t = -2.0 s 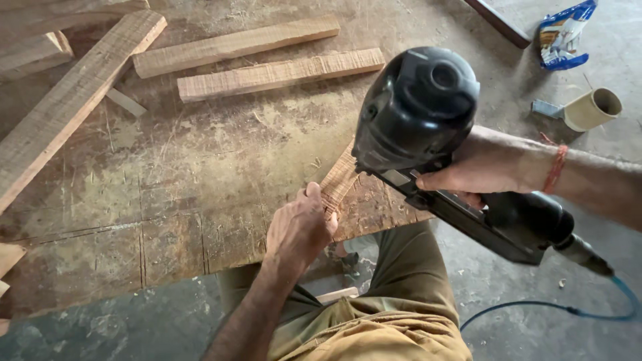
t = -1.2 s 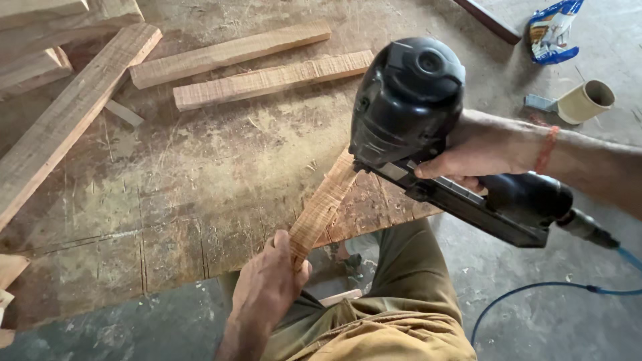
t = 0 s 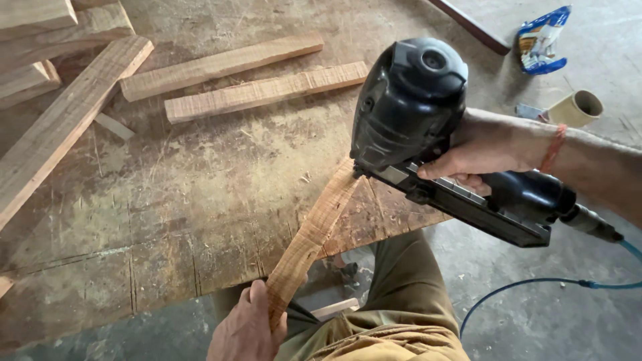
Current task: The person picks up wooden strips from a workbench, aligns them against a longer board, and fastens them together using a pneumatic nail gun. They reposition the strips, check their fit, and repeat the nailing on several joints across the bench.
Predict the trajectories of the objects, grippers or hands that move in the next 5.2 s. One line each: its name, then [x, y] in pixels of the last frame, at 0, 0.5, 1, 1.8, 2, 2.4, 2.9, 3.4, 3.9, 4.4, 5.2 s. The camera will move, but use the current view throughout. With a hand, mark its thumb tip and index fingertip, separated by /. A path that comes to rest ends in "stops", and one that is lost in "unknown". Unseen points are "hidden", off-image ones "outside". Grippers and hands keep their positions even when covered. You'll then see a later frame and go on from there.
black pneumatic nail gun: [451, 148] [450, 156] [460, 161] [454, 128] stops
nailed L-shaped wooden piece: [315, 233] [319, 230] [325, 217] [345, 167] [344, 164] [348, 185] [344, 192] [427, 166] [416, 174] [346, 207] [318, 227]
left hand: [282, 316]/[261, 290] [281, 317]/[261, 287] [288, 311]/[263, 281] [320, 259]/[292, 252] [323, 248]/[295, 239] [311, 293]/[275, 252] [292, 282]/[271, 251] [427, 266]/[406, 195] [392, 248]/[379, 196] [346, 263]/[324, 244] [330, 296]/[313, 278]
right hand: [417, 175]/[448, 177] [416, 184]/[460, 190] [433, 182]/[459, 187] [441, 146]/[435, 124] [397, 176]/[414, 150] [374, 200]/[381, 174] [372, 199]/[376, 178] [363, 210]/[365, 187] [365, 207]/[368, 188] [374, 201]/[372, 188] [369, 195]/[371, 190]

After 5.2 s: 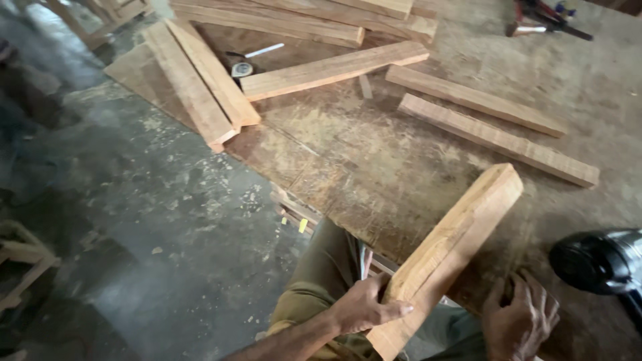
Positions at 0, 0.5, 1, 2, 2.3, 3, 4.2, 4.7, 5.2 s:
nailed L-shaped wooden piece: [451, 251] [405, 215] [202, 68] [237, 105] stops
smooth tapered wooden strip: [473, 99] [473, 99] [473, 99] [473, 99] [473, 99] [508, 144] [519, 217] [581, 212] [583, 205]
saw-marked wooden strip: [497, 139] [497, 139] [497, 139] [497, 139] [497, 139] [536, 170] outside stops
left hand: [408, 311]/[398, 291] [370, 288]/[366, 267] [204, 118]/[201, 97] [288, 93]/[273, 61] [419, 111]/[414, 63] [443, 190]/[443, 141] [471, 263]/[495, 300] [528, 253]/[583, 281] [539, 234]/[595, 264]
right hand: [504, 284]/[509, 282] [503, 283]/[510, 283] [502, 287]/[509, 283] [500, 280]/[513, 271] [505, 279]/[517, 272] [508, 281]/[523, 272] [463, 274]/[512, 257] [467, 269]/[502, 252] [466, 267]/[501, 249]

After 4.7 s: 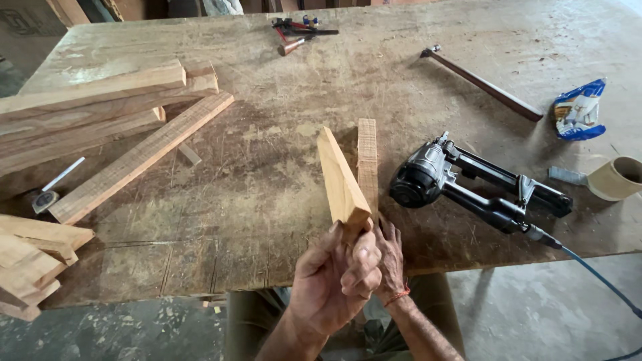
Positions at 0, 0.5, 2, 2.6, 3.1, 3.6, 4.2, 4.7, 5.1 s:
smooth tapered wooden strip: [341, 175] [334, 172] [294, 205] [294, 204] [303, 218] [312, 188] [274, 234] [290, 234] [287, 236]
saw-marked wooden strip: [368, 170] [368, 170] [379, 165] [339, 184] [294, 200] [303, 183] [263, 223] [280, 221] [280, 222]
left hand: [332, 225]/[367, 222] [324, 210]/[360, 208] [270, 288]/[253, 270] [271, 284]/[256, 268] [253, 235]/[245, 215] [297, 204]/[288, 179] [261, 219]/[268, 218] [273, 239]/[275, 216] [271, 244]/[278, 209]
right hand: [348, 249]/[361, 218] [348, 247]/[359, 217] [425, 200]/[385, 197] [349, 239]/[334, 231] [267, 281]/[270, 267] [280, 283]/[286, 278] [331, 238]/[306, 202] [356, 236]/[341, 202] [362, 230]/[359, 195]

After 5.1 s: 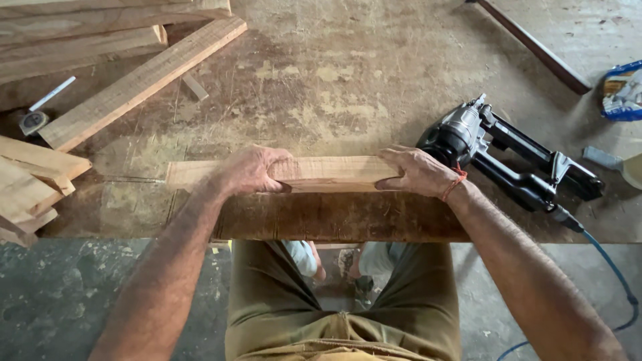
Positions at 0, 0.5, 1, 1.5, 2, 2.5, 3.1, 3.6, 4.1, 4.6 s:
black pneumatic nail gun: [507, 157] [507, 157] [508, 156] [501, 133] stops
smooth tapered wooden strip: [299, 188] [294, 189] [292, 188] [293, 186] [295, 187] [297, 187] [300, 189] [275, 191] [293, 188] [293, 190]
left hand: [280, 194]/[290, 158] [281, 194]/[288, 162] [276, 195]/[287, 161] [276, 196]/[284, 164] [283, 195]/[289, 162] [287, 195]/[294, 160] [288, 195]/[294, 164] [348, 196]/[347, 156] [394, 195]/[393, 167] [392, 192]/[389, 166]
right hand: [378, 189]/[379, 153] [374, 194]/[375, 157] [466, 155]/[477, 130] [449, 148]/[454, 137] [417, 178]/[423, 174] [421, 176]/[421, 175] [420, 178]/[424, 178] stops

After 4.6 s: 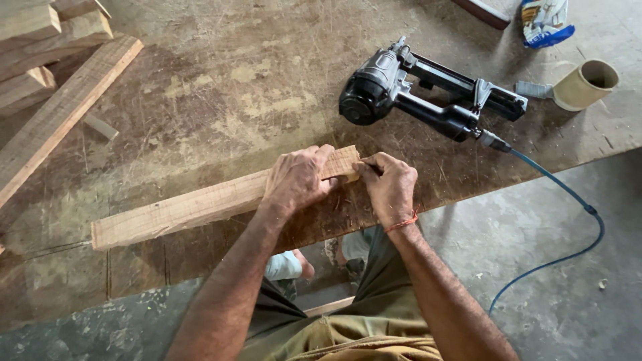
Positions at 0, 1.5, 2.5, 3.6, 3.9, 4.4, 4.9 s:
black pneumatic nail gun: [429, 92] [429, 92] [429, 90] [436, 150] [427, 158] [443, 155] [454, 116]
left hand: [336, 181]/[326, 157] [334, 183]/[320, 161] [336, 184]/[320, 160] [344, 181]/[327, 157] [342, 182]/[326, 158] [341, 193]/[325, 155] [334, 185]/[324, 155]
right hand: [357, 164]/[365, 160] [368, 181]/[365, 165] [402, 110]/[408, 76] [388, 149]/[403, 147] [375, 158]/[395, 160] [395, 160]/[422, 169] [423, 120]/[426, 98]

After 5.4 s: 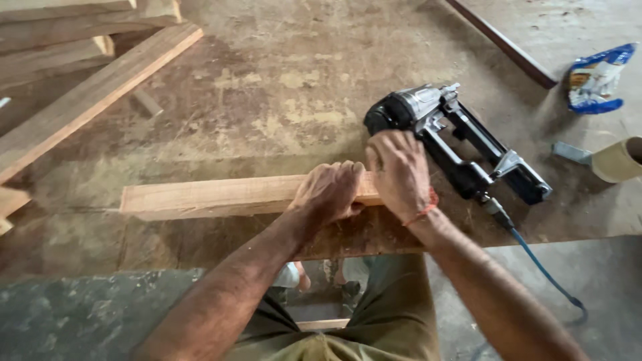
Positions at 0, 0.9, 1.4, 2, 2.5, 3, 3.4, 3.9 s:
smooth tapered wooden strip: [256, 210] [275, 204] [280, 205] [275, 206] [250, 190] [310, 138] [305, 140] [304, 141]
saw-marked wooden strip: [256, 192] [272, 188] [276, 188] [272, 188] [243, 175] [293, 131] stops
left hand: [362, 206]/[354, 175] [199, 221]/[167, 184] [199, 218]/[163, 185] [194, 214]/[162, 182] [138, 224]/[120, 197] [214, 201]/[187, 182] [211, 206]/[181, 180] [208, 207]/[185, 178]
right hand: [371, 154]/[375, 150] [355, 151]/[358, 158] [365, 151]/[369, 161] [363, 153]/[378, 170] [330, 123]/[339, 131] [240, 158]/[256, 151] [242, 155]/[254, 149] [240, 149]/[251, 147]

